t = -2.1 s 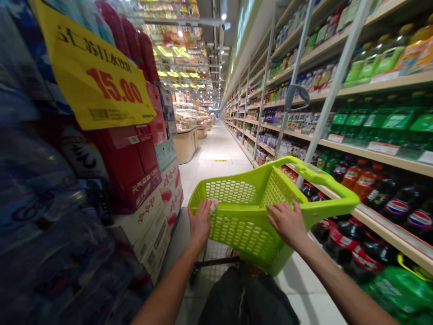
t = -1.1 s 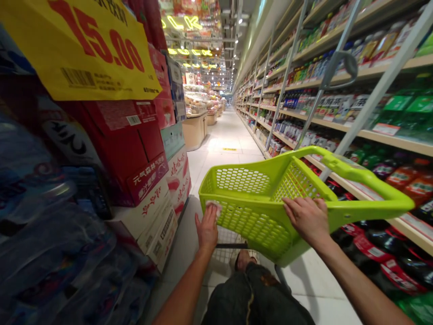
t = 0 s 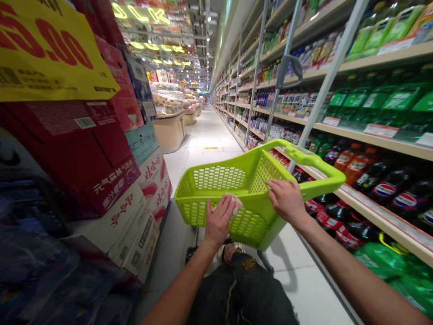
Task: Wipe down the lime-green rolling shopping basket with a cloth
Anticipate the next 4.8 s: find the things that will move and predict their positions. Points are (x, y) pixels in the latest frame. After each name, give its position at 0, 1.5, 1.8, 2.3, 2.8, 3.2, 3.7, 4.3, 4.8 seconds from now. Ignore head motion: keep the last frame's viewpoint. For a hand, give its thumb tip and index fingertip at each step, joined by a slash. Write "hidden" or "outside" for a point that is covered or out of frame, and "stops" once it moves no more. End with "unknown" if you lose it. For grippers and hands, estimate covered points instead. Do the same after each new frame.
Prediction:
lime-green rolling shopping basket: (242, 194) (240, 192) (238, 192) (240, 194) (242, 195) (244, 196) (248, 196) (250, 198) (252, 197)
small white cloth: (234, 203) (287, 210) (300, 189) (264, 212) (236, 214) (220, 219) (204, 211) (182, 207) (181, 191)
left hand: (227, 215)/(236, 204) (294, 222)/(303, 217) (297, 208)/(307, 201) (267, 221)/(273, 214) (238, 222)/(245, 213) (217, 222)/(225, 213) (196, 223)/(206, 211) (176, 217)/(182, 202) (179, 210)/(184, 195)
right hand: (270, 189)/(265, 183) (324, 161)/(306, 168) (320, 163)/(304, 170) (309, 173)/(297, 177) (279, 182)/(273, 184) (254, 198)/(250, 193) (262, 198)/(259, 196) stops

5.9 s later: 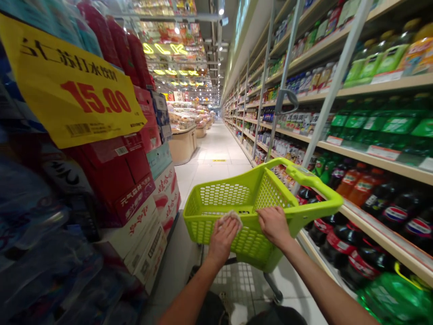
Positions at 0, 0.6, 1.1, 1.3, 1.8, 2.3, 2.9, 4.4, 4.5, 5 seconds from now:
lime-green rolling shopping basket: (249, 213) (244, 209) (245, 210) (244, 210) (241, 208) (243, 207) (244, 211) stops
small white cloth: (232, 220) (252, 224) (262, 210) (251, 226) (280, 230) (294, 219) (260, 212) (235, 215) (236, 215) (239, 214)
left hand: (234, 231)/(241, 222) (247, 233)/(254, 224) (258, 229)/(264, 221) (255, 237)/(261, 229) (276, 235)/(284, 228) (291, 231)/(299, 223) (250, 218)/(257, 209) (226, 224)/(233, 211) (225, 225)/(233, 213) (228, 225)/(236, 212)
right hand: (260, 214)/(255, 211) (271, 203)/(265, 198) (274, 200)/(266, 196) (273, 201)/(265, 197) (298, 199)/(291, 196) (308, 193)/(298, 190) (278, 201)/(272, 201) (253, 215)/(253, 212) stops

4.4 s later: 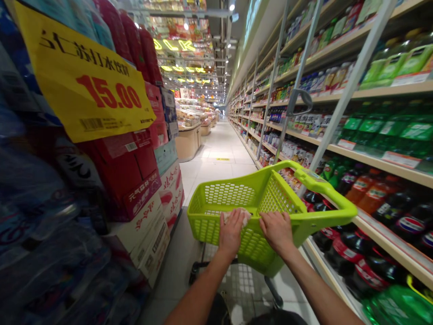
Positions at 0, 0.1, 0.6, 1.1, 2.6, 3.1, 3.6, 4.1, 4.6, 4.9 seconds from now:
small white cloth: (242, 217) (242, 216) (245, 216) (251, 215) (248, 214) (226, 212) (200, 210) (199, 212) (196, 211) (229, 216)
left hand: (232, 225)/(240, 213) (230, 226)/(240, 214) (234, 226)/(243, 214) (241, 224)/(248, 212) (242, 225)/(250, 212) (220, 222)/(227, 210) (197, 222)/(203, 210) (196, 222)/(200, 209) (193, 221)/(199, 209) (220, 226)/(229, 214)
right hand: (261, 218)/(260, 215) (261, 218)/(261, 215) (261, 220)/(261, 216) (261, 220)/(260, 217) (277, 211)/(275, 202) (274, 212)/(273, 204) (270, 217)/(271, 213) (271, 218)/(272, 214) (273, 219)/(272, 215) (274, 221)/(273, 216)

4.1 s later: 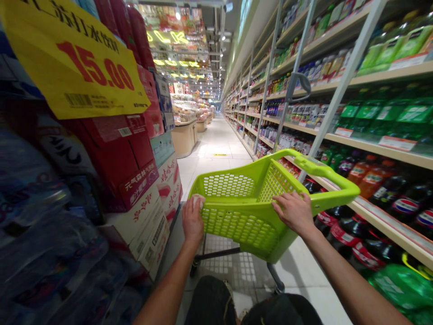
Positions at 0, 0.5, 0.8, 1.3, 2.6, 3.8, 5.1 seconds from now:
small white cloth: (199, 200) (197, 200) (231, 203) (239, 202) (241, 199) (248, 204) (216, 210)
left hand: (197, 210)/(201, 198) (193, 209)/(199, 198) (221, 213)/(231, 201) (228, 213)/(237, 201) (236, 209)/(243, 197) (239, 215)/(249, 203) (209, 218)/(215, 207)
right hand: (273, 202)/(274, 199) (275, 203)/(274, 200) (276, 205)/(275, 201) (276, 206)/(274, 201) (279, 202)/(276, 194) (283, 204)/(280, 197) (281, 200)/(279, 194)

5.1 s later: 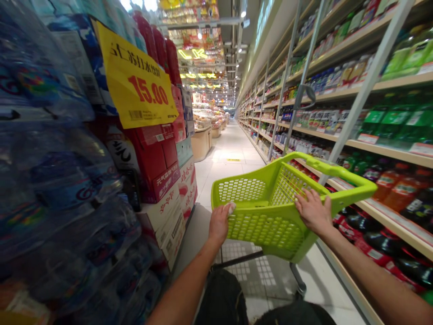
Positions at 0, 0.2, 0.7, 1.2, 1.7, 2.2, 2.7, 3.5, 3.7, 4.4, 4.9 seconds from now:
lime-green rolling shopping basket: (274, 205) (273, 202) (268, 198) (271, 199) (266, 199) (267, 205) (263, 199) (257, 196) stops
small white cloth: (231, 208) (237, 212) (233, 214) (258, 229) (237, 213) (244, 221) (238, 211) (256, 217) (246, 212) (265, 220) (250, 223)
left hand: (225, 215)/(230, 205) (230, 220)/(236, 210) (227, 220)/(234, 213) (257, 236)/(262, 228) (236, 217)/(240, 211) (238, 224)/(243, 218) (235, 220)/(243, 211) (253, 226)/(259, 218) (245, 220)/(250, 211) (260, 226)/(267, 220) (248, 215)/(259, 218)
right hand: (295, 202)/(293, 197) (275, 212)/(273, 203) (279, 210)/(276, 200) (279, 215)/(279, 204) (283, 210)/(279, 204) (284, 220)/(286, 207) (288, 213)/(287, 200) (280, 205)/(280, 196) (280, 205)/(281, 196) (281, 205)/(281, 198) (247, 239)/(247, 219)

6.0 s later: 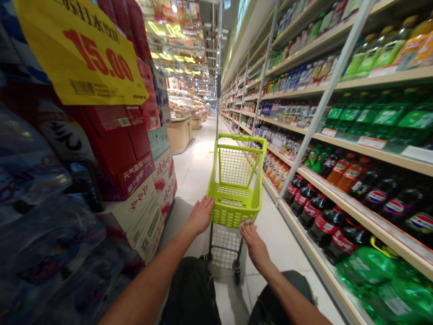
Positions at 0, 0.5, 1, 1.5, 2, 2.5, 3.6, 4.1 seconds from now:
small white cloth: (246, 226) (228, 231) (228, 223) (240, 211) (245, 207) (256, 222) (226, 219) (235, 209)
left hand: (207, 214)/(215, 201) (213, 206)/(221, 203) (212, 209)/(220, 198) (214, 209)/(223, 200) (219, 211)/(227, 203) stops
right hand: (250, 238)/(239, 232) (230, 236)/(220, 230) (231, 234)/(222, 226) (240, 230)/(231, 219) (249, 227)/(240, 216) (261, 234)/(250, 224) (228, 232)/(219, 223) (237, 227)/(228, 217)

